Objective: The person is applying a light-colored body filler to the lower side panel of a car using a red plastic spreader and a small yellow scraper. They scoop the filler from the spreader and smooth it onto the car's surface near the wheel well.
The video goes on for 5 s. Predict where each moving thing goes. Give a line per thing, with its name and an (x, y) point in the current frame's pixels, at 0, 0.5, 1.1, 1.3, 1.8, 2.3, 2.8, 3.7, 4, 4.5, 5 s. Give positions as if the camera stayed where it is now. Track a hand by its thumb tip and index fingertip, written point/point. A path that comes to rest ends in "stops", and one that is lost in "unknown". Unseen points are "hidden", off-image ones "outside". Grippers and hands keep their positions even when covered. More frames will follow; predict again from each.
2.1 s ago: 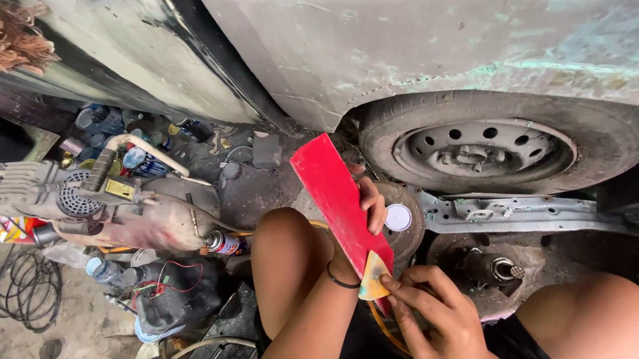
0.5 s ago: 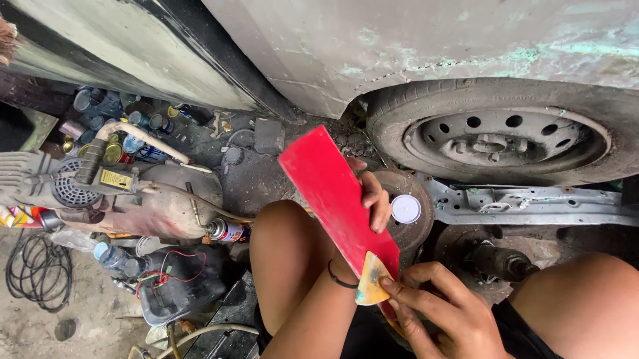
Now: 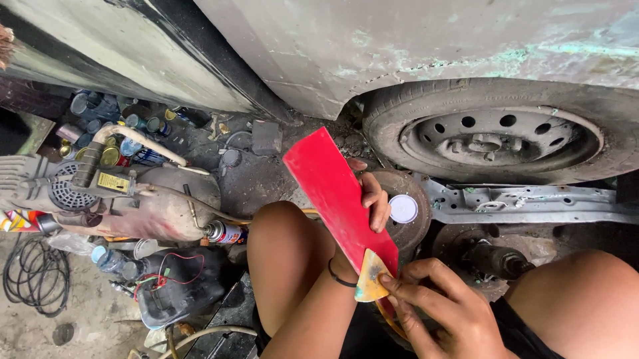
red plastic spreader: (338, 203) (343, 203) (353, 196) (357, 181) (389, 177) (383, 192) (391, 197) (384, 212) (383, 197) (389, 207) (388, 197)
small yellow scraper: (375, 283) (377, 283) (389, 278) (419, 261) (520, 215) (491, 224) (488, 218) (496, 209) (526, 194) (500, 194) (522, 197)
left hand: (341, 186)/(363, 167) (350, 186)/(363, 172) (353, 179)/(370, 178) (340, 174)/(359, 179) (384, 188)/(364, 160) (389, 204)/(377, 175) (397, 210)/(387, 180) (397, 220)/(396, 208) (388, 208)/(381, 181) (400, 217)/(397, 199) (397, 207)/(391, 188)
right hand: (399, 301)/(385, 282) (399, 303)/(387, 282) (409, 296)/(398, 276) (433, 281)/(429, 257) (538, 233)/(537, 213) (498, 241)/(505, 217) (501, 233)/(500, 207) (514, 225)/(512, 205) (537, 215)/(546, 190) (511, 214)/(520, 197) (529, 217)/(537, 194)

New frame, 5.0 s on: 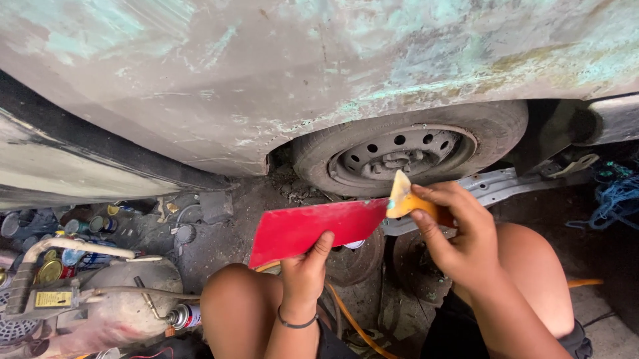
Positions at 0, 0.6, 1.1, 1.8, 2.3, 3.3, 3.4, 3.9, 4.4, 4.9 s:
red plastic spreader: (318, 229) (315, 230) (320, 233) (315, 219) (326, 236) (334, 260) (334, 252) (322, 250) (320, 243) (329, 242)
small yellow scraper: (405, 199) (392, 198) (391, 200) (395, 211) (405, 244) (404, 223) (416, 217) (405, 218) (391, 213) (384, 217)
left hand: (328, 236)/(319, 221) (321, 240)/(300, 214) (329, 243)/(318, 225) (325, 227)/(307, 207) (331, 245)/(325, 230) (353, 253)/(355, 244) (349, 247)/(350, 239) (334, 250)/(336, 241) (335, 248)/(332, 232) (347, 247)/(345, 230)
right hand: (415, 214)/(415, 194) (404, 212)/(408, 197) (404, 212)/(407, 198) (408, 226)/(404, 200) (414, 251)/(411, 244) (417, 225)/(415, 223) (428, 223)/(421, 219) (417, 221)/(415, 219) (403, 218)/(405, 214) (396, 224)/(394, 216)

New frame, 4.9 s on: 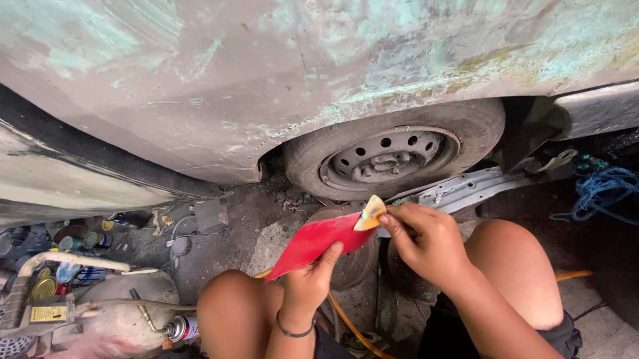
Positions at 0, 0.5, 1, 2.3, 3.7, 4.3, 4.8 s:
red plastic spreader: (321, 241) (307, 223) (305, 217) (320, 215) stops
small yellow scraper: (372, 214) (398, 200) (398, 192) outside (489, 6) (462, 29) (466, 13)
left hand: (338, 246)/(336, 229) (312, 233)/(290, 208) (311, 225)/(290, 205) (324, 221)/(305, 203) (323, 215)/(311, 201) (324, 217)/(306, 201) (323, 218)/(305, 202)
right hand: (384, 220)/(381, 213) (412, 206)/(403, 205) (409, 208)/(395, 200) outside (486, 59)/outside (455, 68)/(471, 19) (464, 62)/(476, 5)

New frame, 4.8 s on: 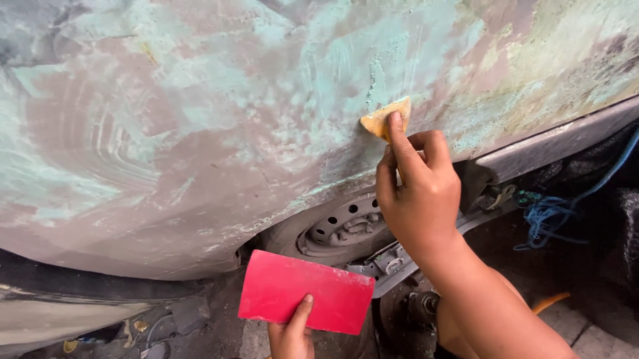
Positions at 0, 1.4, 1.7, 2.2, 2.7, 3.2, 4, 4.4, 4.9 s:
red plastic spreader: (306, 293) (302, 295) (295, 295) (296, 299) (297, 329) (272, 317) (290, 281) (273, 291) (260, 307)
small yellow scraper: (387, 122) (385, 26) (472, 49) (352, 268) (366, 289) (389, 270) (408, 267) (384, 269) (360, 286)
left hand: (308, 297)/(288, 283) (304, 298)/(286, 284) (300, 299)/(281, 284) (306, 306)/(290, 295) (315, 330)/(289, 323) (287, 322)/(264, 310) (295, 296)/(248, 277) (284, 306)/(236, 288) (274, 326)/(227, 306)
right hand: (397, 153)/(392, 118) (393, 63)/(401, 15) (458, 101)/(487, 35) (367, 278)/(353, 260) (385, 294)/(374, 281) (409, 280)/(403, 267) (420, 285)/(413, 275) (393, 286)/(384, 272) (370, 301)/(363, 286)

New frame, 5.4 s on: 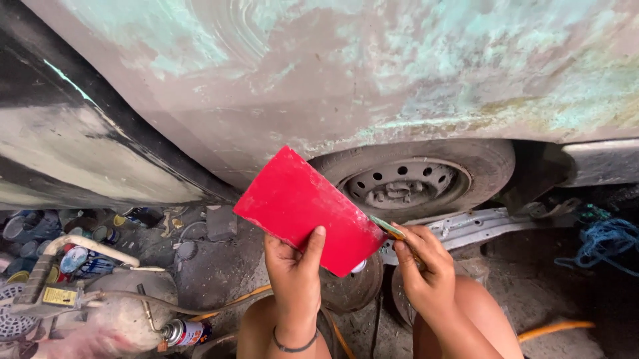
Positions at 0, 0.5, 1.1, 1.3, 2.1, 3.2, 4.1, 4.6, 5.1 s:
red plastic spreader: (309, 211) (318, 204) (327, 205) (331, 208) (299, 210) (361, 218) (318, 197) (305, 199) (312, 200)
small yellow scraper: (391, 230) (398, 226) (398, 224) (397, 224) (412, 212) (413, 228) (430, 121) (406, 31) (456, 29)
left hand: (319, 230)/(288, 205) (329, 224)/(298, 201) (339, 224)/(308, 200) (341, 228)/(311, 203) (318, 225)/(298, 206) (368, 232)/(365, 231) (323, 212)/(318, 207) (313, 214)/(308, 209) (320, 213)/(314, 208)
right hand: (400, 245)/(394, 226) (407, 240)/(402, 224) (409, 236)/(404, 220) (408, 235)/(401, 218) (421, 228)/(420, 209) (418, 245)/(424, 227) (428, 137)/(416, 121) (407, 49)/(392, 84) (443, 69)/(466, 33)

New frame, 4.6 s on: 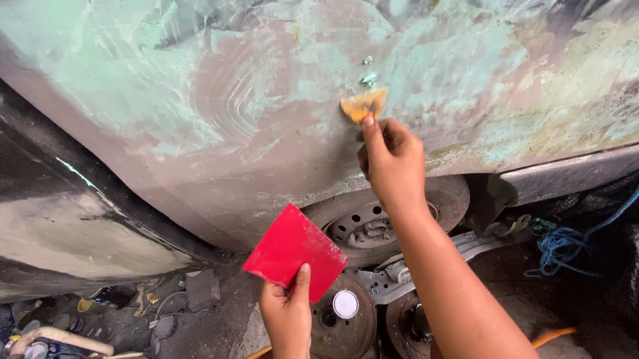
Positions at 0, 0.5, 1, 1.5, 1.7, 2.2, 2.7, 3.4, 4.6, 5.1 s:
small yellow scraper: (364, 108) (402, 108) (368, 79) (375, 137) (378, 127) (377, 125) (371, 78) (363, 88) (373, 110) (372, 90)
left hand: (305, 267)/(299, 263) (311, 265)/(305, 261) (314, 268)/(305, 260) (312, 272)/(304, 261) (313, 268)/(305, 260) (309, 270)/(300, 261) (307, 268)/(294, 263) (306, 267)/(293, 261) (300, 264)/(282, 258) (305, 260)/(293, 253)
right hand: (368, 120)/(360, 147) (398, 136)/(409, 110) (377, 122)/(369, 73) (379, 168)/(375, 134) (386, 153)/(383, 121) (381, 151)/(375, 121) (377, 119)/(373, 73) (372, 127)/(365, 86) (378, 139)/(372, 107) (383, 122)/(373, 85)

